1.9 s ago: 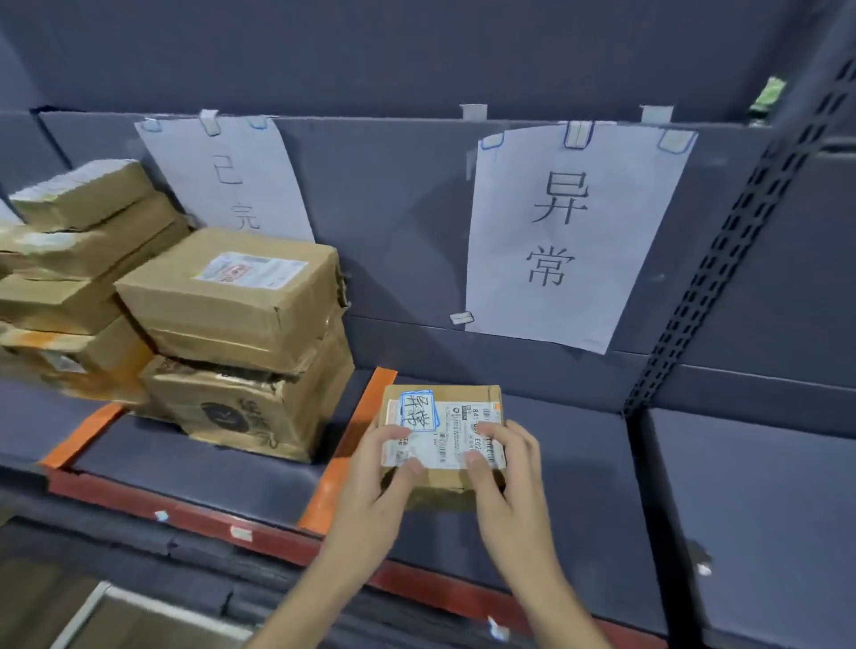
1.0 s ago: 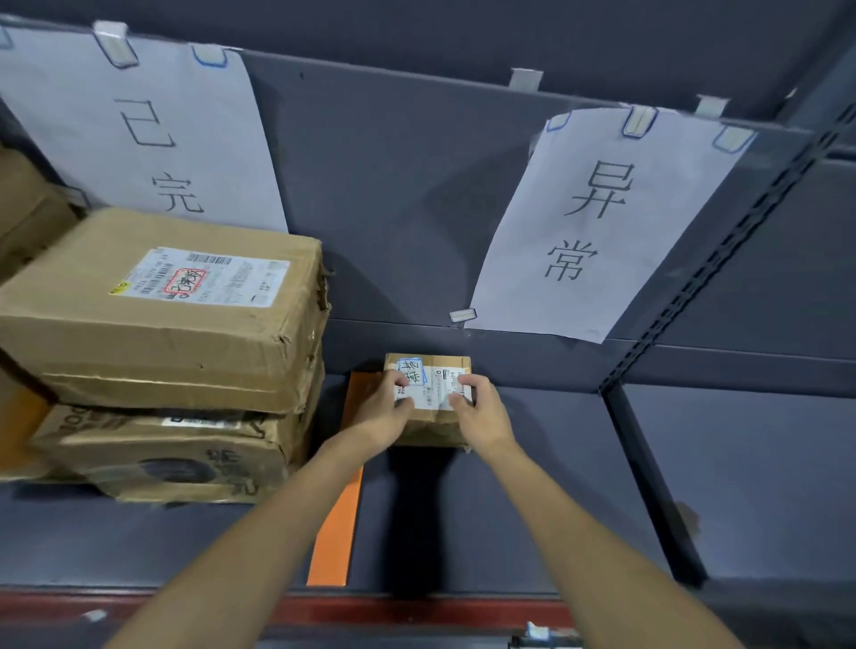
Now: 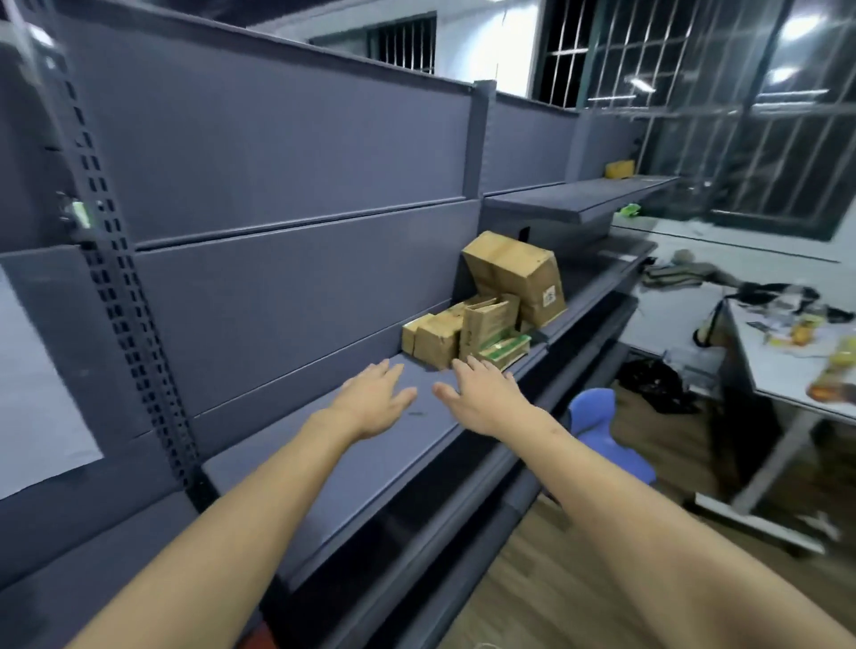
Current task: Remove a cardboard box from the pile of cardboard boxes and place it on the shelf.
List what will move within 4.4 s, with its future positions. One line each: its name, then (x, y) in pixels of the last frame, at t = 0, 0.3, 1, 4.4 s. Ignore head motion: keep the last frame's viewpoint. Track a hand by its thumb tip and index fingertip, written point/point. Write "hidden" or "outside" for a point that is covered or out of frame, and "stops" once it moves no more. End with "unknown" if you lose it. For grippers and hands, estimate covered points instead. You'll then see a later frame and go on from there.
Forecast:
large cardboard box with orange tape: (515, 274) (515, 274) (537, 264) hidden
left hand: (412, 386)/(400, 358) (535, 371)/(519, 349) (571, 270)/(560, 253) unknown
right hand: (436, 382)/(454, 364) (558, 365)/(572, 357) (593, 290)/(598, 299) unknown

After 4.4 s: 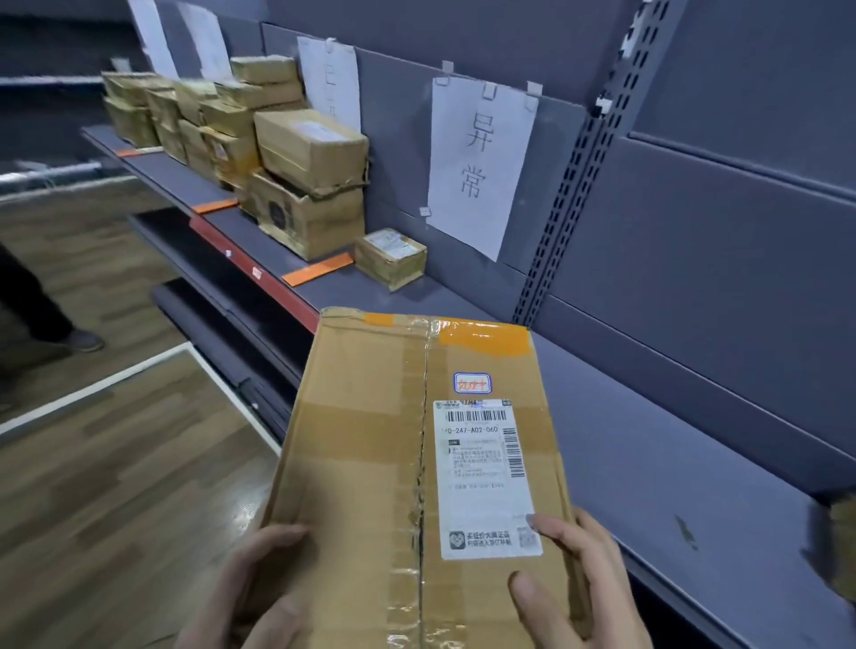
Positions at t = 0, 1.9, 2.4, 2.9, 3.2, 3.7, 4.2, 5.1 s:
large cardboard box with orange tape: hidden hidden hidden hidden (81, 22) (132, 44) (144, 49) (146, 52)

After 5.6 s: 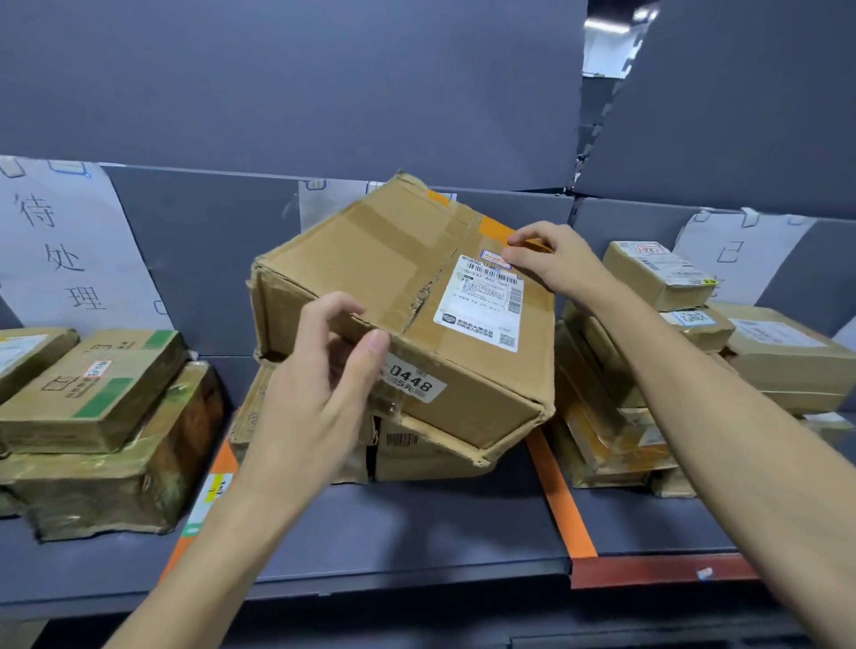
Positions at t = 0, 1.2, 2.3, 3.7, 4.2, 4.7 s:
large cardboard box with orange tape: (412, 318) (459, 236) (448, 234) hidden hidden hidden
left hand: (382, 337)/(371, 309) (357, 284)/(361, 249) (349, 333)/(339, 300) outside outside outside
right hand: (498, 248)/(503, 243) (512, 293)/(532, 295) (549, 283)/(561, 262) unknown

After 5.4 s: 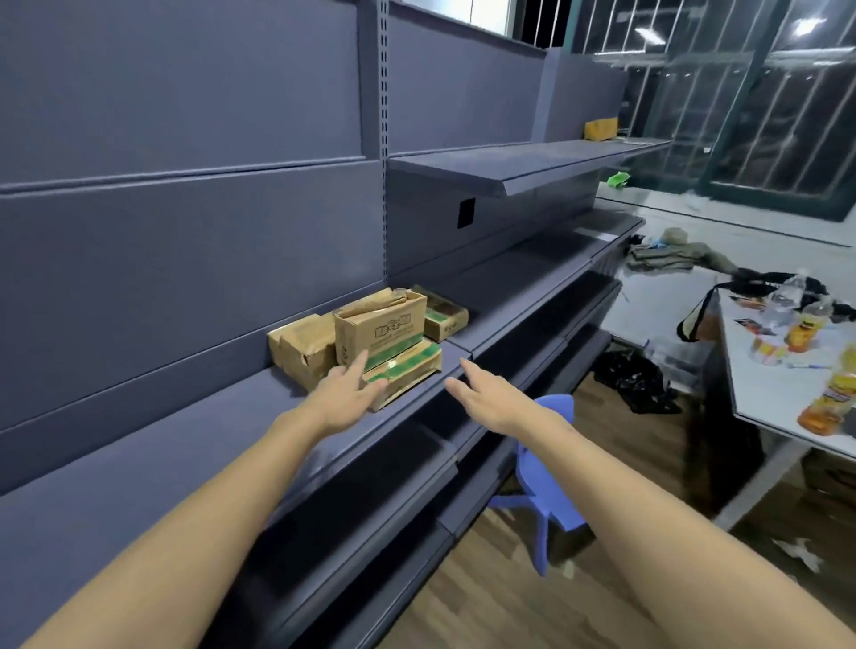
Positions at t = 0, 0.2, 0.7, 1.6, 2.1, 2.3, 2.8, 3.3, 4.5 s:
green-striped cardboard box with loose flap: (381, 328) (381, 328) (380, 333) (434, 339) (429, 357) (394, 392) outside hidden hidden
left hand: (385, 377)/(364, 346) (381, 344)/(355, 319) (367, 316)/(352, 310) (419, 331)/(413, 316) (407, 359)/(405, 361) (372, 412)/(376, 405) outside unknown
right hand: (447, 376)/(460, 355) (417, 338)/(421, 328) (401, 295)/(403, 295) (475, 329)/(476, 311) (476, 339)/(471, 332) (443, 367)/(435, 350) outside unknown

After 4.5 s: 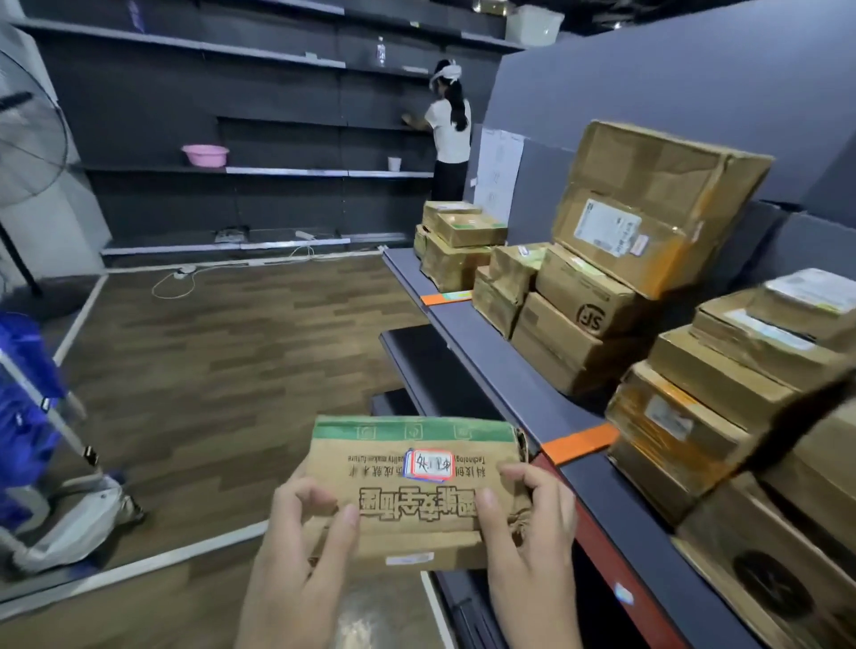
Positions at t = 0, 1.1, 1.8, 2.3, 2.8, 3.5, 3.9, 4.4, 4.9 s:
green-striped cardboard box with loose flap: (415, 491) (438, 238) (493, 215) (507, 216) (509, 215) (502, 211) (491, 209) hidden hidden
left hand: (356, 516)/(345, 514) (414, 246)/(410, 239) (487, 209)/(487, 209) (505, 210)/(509, 211) (509, 213)/(512, 213) (491, 218)/(505, 213) (470, 224)/(499, 221) (458, 383)/(524, 368) outside
right hand: (484, 507)/(498, 473) (462, 252)/(471, 253) (517, 230)/(534, 233) (522, 233)/(541, 239) (511, 237)/(534, 237) (509, 235)/(536, 230) (485, 244)/(522, 241) (436, 384)/(498, 394) unknown

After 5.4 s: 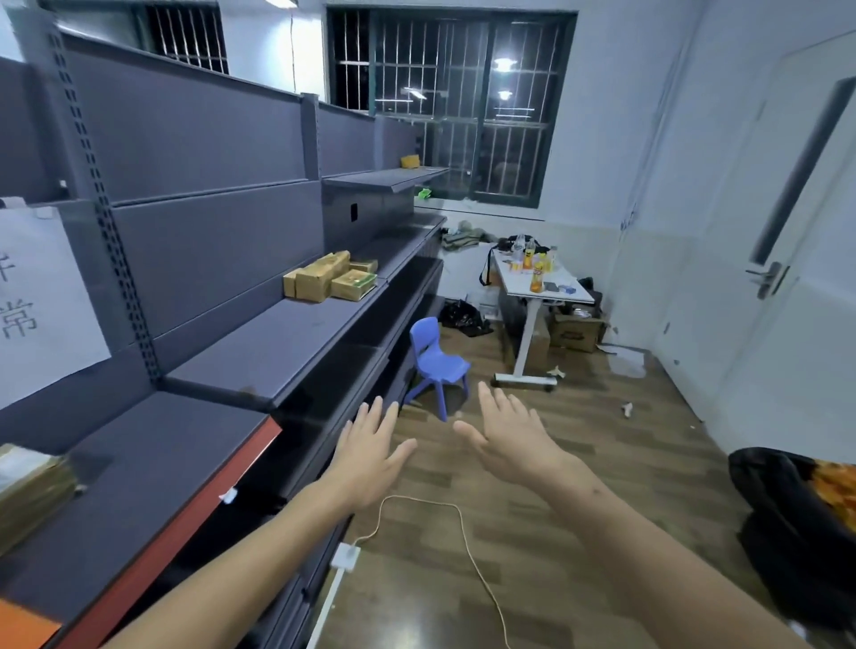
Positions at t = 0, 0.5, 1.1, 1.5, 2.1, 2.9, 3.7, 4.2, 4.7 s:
green-striped taped cardboard box: (353, 284) (353, 284) (353, 284) (353, 284) (353, 283) (377, 265) (375, 260) (375, 269) (399, 310)
left hand: (411, 435)/(392, 396) (429, 326)/(413, 309) (407, 293)/(393, 289) (377, 279)/(365, 276) (358, 280)/(342, 278) (372, 254)/(365, 248) (376, 257)/(372, 254) (389, 261)/(383, 261) (430, 297)/(423, 299)
right hand: (457, 420)/(482, 379) (446, 316)/(457, 299) (415, 289)/(420, 280) (390, 267)/(391, 261) (368, 273)/(367, 273) (386, 252)/(380, 242) (393, 247)/(390, 249) (389, 252)/(381, 255) (397, 289)/(393, 288)

